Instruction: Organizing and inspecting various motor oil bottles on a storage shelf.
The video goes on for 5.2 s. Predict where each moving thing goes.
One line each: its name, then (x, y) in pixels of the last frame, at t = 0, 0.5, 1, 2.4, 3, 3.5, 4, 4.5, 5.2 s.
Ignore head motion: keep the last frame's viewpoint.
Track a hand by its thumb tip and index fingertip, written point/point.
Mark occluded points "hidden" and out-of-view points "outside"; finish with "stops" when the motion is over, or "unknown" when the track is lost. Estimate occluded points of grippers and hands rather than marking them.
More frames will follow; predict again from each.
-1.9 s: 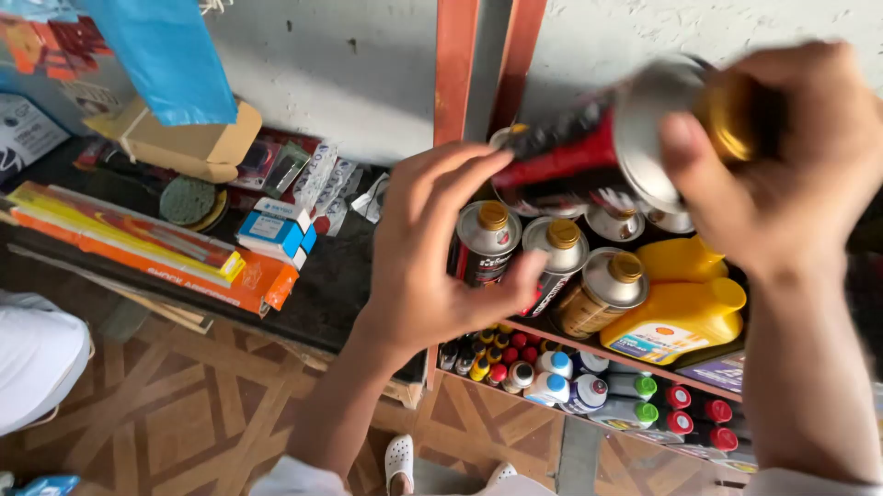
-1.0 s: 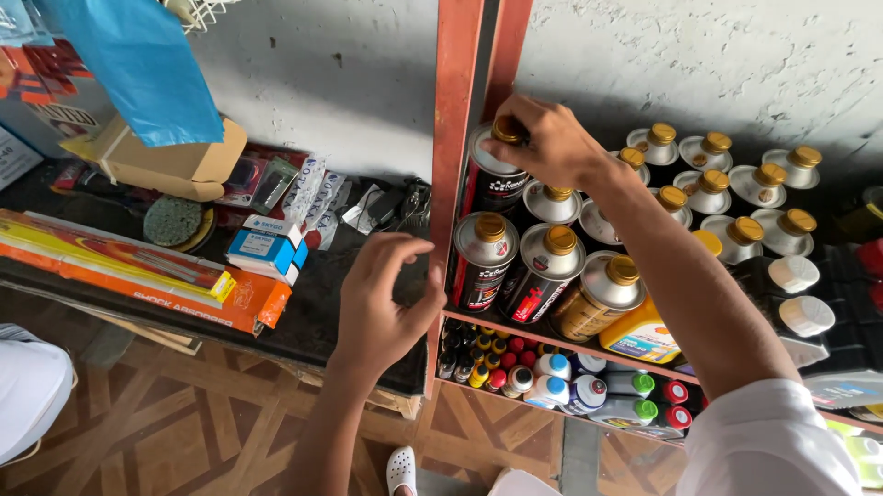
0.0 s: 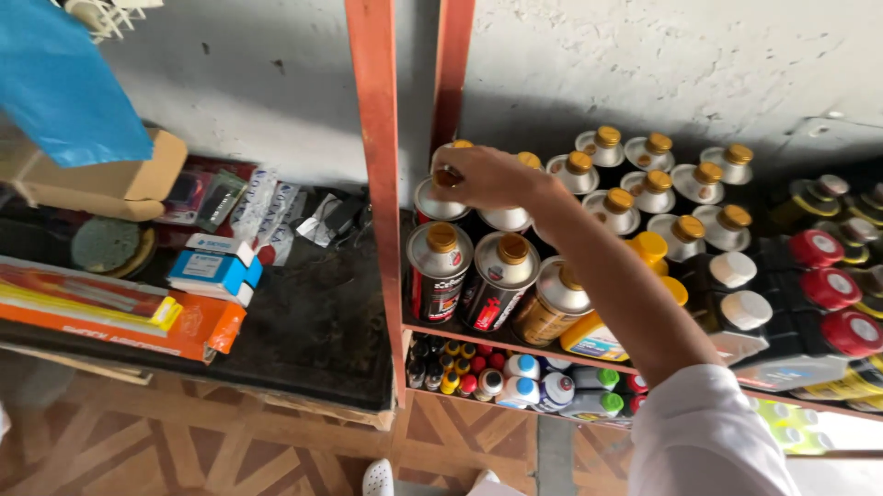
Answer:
gold oil can: (455, 154) (460, 161) (458, 161) (669, 327) (589, 386) (548, 374) (521, 388) (519, 384) (518, 378)
left hand: (201, 431)/(199, 382) (374, 162)/(377, 148) (447, 154)/(442, 131) (401, 215)/(389, 189) (447, 296)/(405, 261) (551, 425)/(537, 333) (510, 421)/(506, 368) (505, 398)/(501, 360) (499, 392)/(491, 353)
right hand: (432, 197)/(440, 175) (483, 188)/(459, 134) (475, 191)/(448, 148) (712, 429)/(812, 280) (618, 446)/(614, 336) (550, 404)/(578, 328) (544, 452)/(561, 360) (530, 414)/(546, 340) (528, 413)/(544, 338)

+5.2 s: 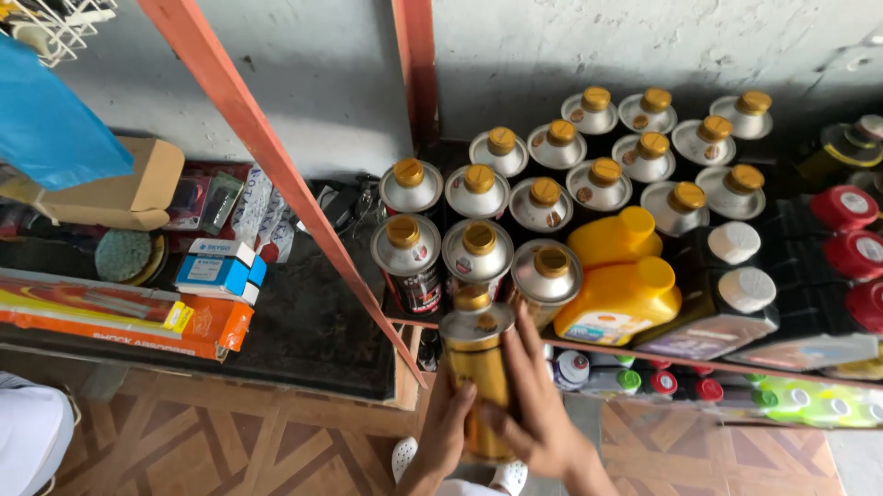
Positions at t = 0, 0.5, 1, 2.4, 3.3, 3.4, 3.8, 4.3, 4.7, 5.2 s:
gold oil can: (483, 376) (460, 389) (459, 382) (449, 389) (449, 395) (453, 408) (434, 400) (431, 405) (413, 395) (417, 396)
left hand: (469, 389)/(466, 347) (459, 410)/(450, 359) (453, 404)/(451, 353) (425, 386)/(439, 345) (440, 399)/(451, 331) (439, 406)/(450, 339) (408, 403)/(433, 340) (413, 406)/(431, 344) (419, 395)/(431, 348) (392, 392)/(411, 352)
right hand: (488, 414)/(497, 339) (469, 425)/(470, 349) (463, 423)/(466, 349) (461, 455)/(453, 367) (462, 428)/(463, 340) (464, 450)/(456, 364) (458, 469)/(447, 382) (443, 467)/(439, 383) (437, 461)/(423, 368) (436, 492)/(422, 403)

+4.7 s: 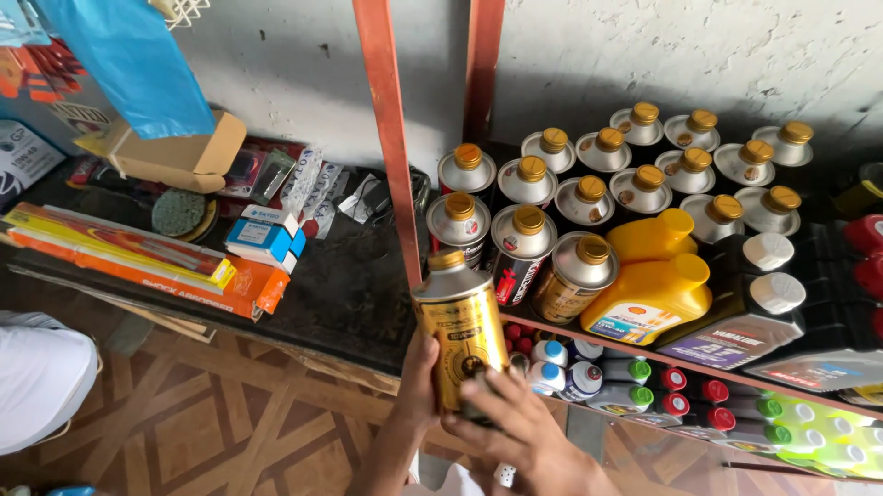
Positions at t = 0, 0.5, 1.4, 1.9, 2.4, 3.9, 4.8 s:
gold oil can: (462, 342) (462, 347) (470, 375) (465, 359) (479, 353) (470, 361) (476, 368)
left hand: (465, 347)/(474, 312) (438, 342)/(456, 313) (446, 368)/(463, 332) (433, 349)/(460, 326) (448, 346)/(474, 329) (453, 351)/(466, 325) (469, 372)/(475, 339)
right hand: (483, 397)/(486, 305) (472, 435)/(473, 347) (473, 429)/(496, 333) (483, 452)/(478, 372) (472, 431)/(462, 346) (527, 327)/(513, 329) (480, 444)/(495, 365)

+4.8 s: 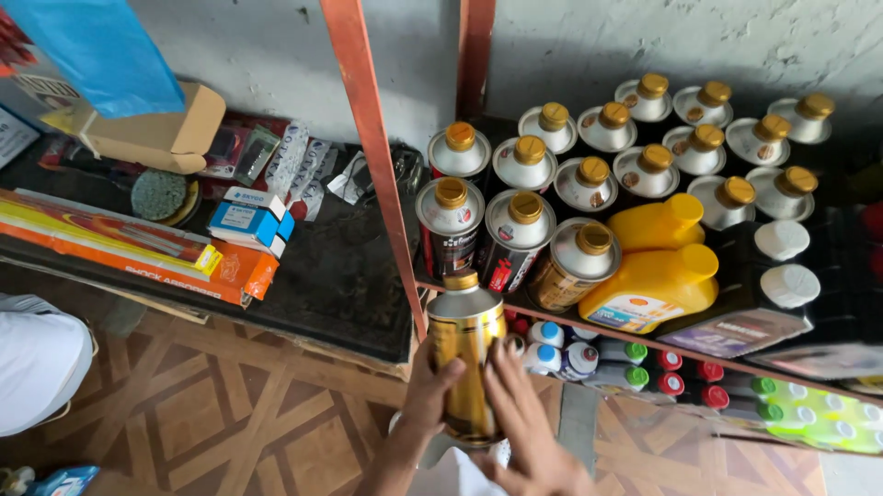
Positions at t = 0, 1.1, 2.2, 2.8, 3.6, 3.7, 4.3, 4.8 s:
gold oil can: (469, 364) (490, 372) (429, 350) (491, 391) (475, 336) (481, 318) outside (494, 38)
small dark cloth: hidden (556, 319) (536, 361) (550, 336) (542, 343) stops
left hand: (462, 368)/(468, 329) (495, 418)/(484, 318) (451, 383)/(415, 304) (487, 414)/(499, 346) (471, 361)/(443, 299) (480, 352)/(445, 274) outside (510, 48)/outside
right hand: (474, 445)/(489, 363) (567, 344)/(555, 297) (550, 337)/(537, 335) (553, 340)/(553, 327) (535, 348)/(530, 332) stops

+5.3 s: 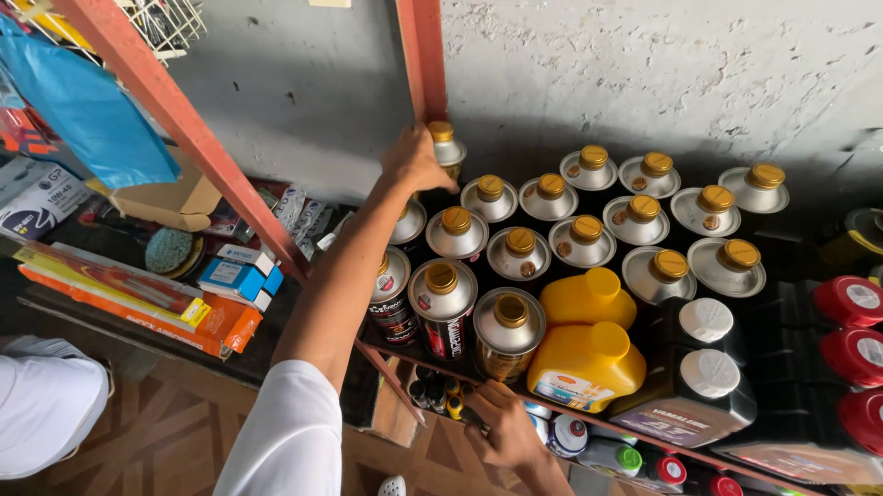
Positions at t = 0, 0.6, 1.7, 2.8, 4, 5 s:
gold oil can: (443, 156) (446, 171) (438, 187) (424, 193) stops
black and red Competition oil can: (443, 309) (443, 309) (443, 309) (443, 309) (438, 310) (430, 352)
left hand: (452, 188)/(423, 137) (437, 202)/(438, 160) (426, 209)/(442, 172) (334, 287)/(319, 296) (288, 261)/(325, 263) (375, 381)/(349, 323)
right hand: (472, 426)/(468, 410) (472, 424)/(466, 408) (472, 426)/(457, 405) (472, 424)/(458, 404) (398, 320)/(445, 273) (386, 362)/(416, 325)

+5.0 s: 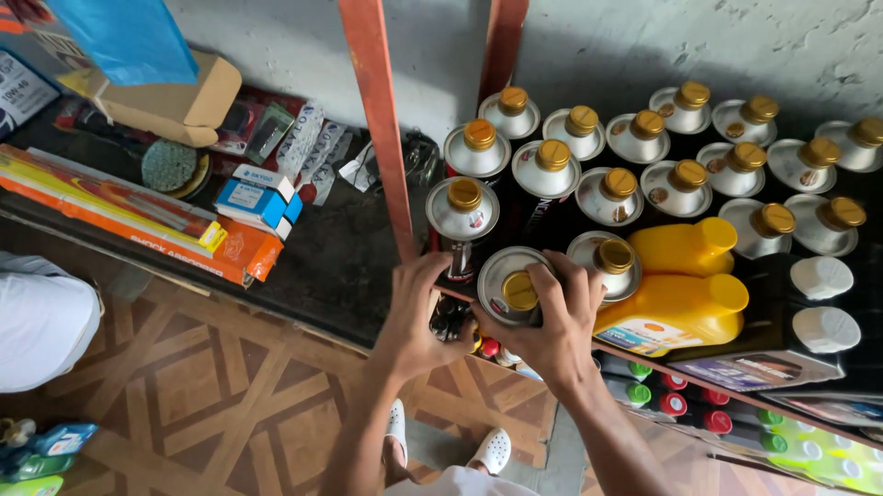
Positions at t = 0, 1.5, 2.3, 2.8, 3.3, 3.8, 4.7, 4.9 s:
black and red Competition oil can: (516, 292) (472, 350) (439, 347) (460, 359) (493, 394) (500, 371) (464, 369) (483, 381)
left hand: (465, 319)/(453, 257) (479, 377)/(468, 310) (412, 350)/(445, 319) (439, 366)/(448, 319) (484, 402)/(489, 356) (497, 388)/(466, 314) (451, 384)/(473, 334) (464, 377)/(473, 339)
right hand: (481, 301)/(529, 263) (460, 384)/(499, 299) (464, 469)/(449, 423) (465, 461)/(452, 376) (492, 423)/(512, 316) (491, 452)/(540, 359) (496, 455)/(498, 360) (487, 441)/(484, 328)

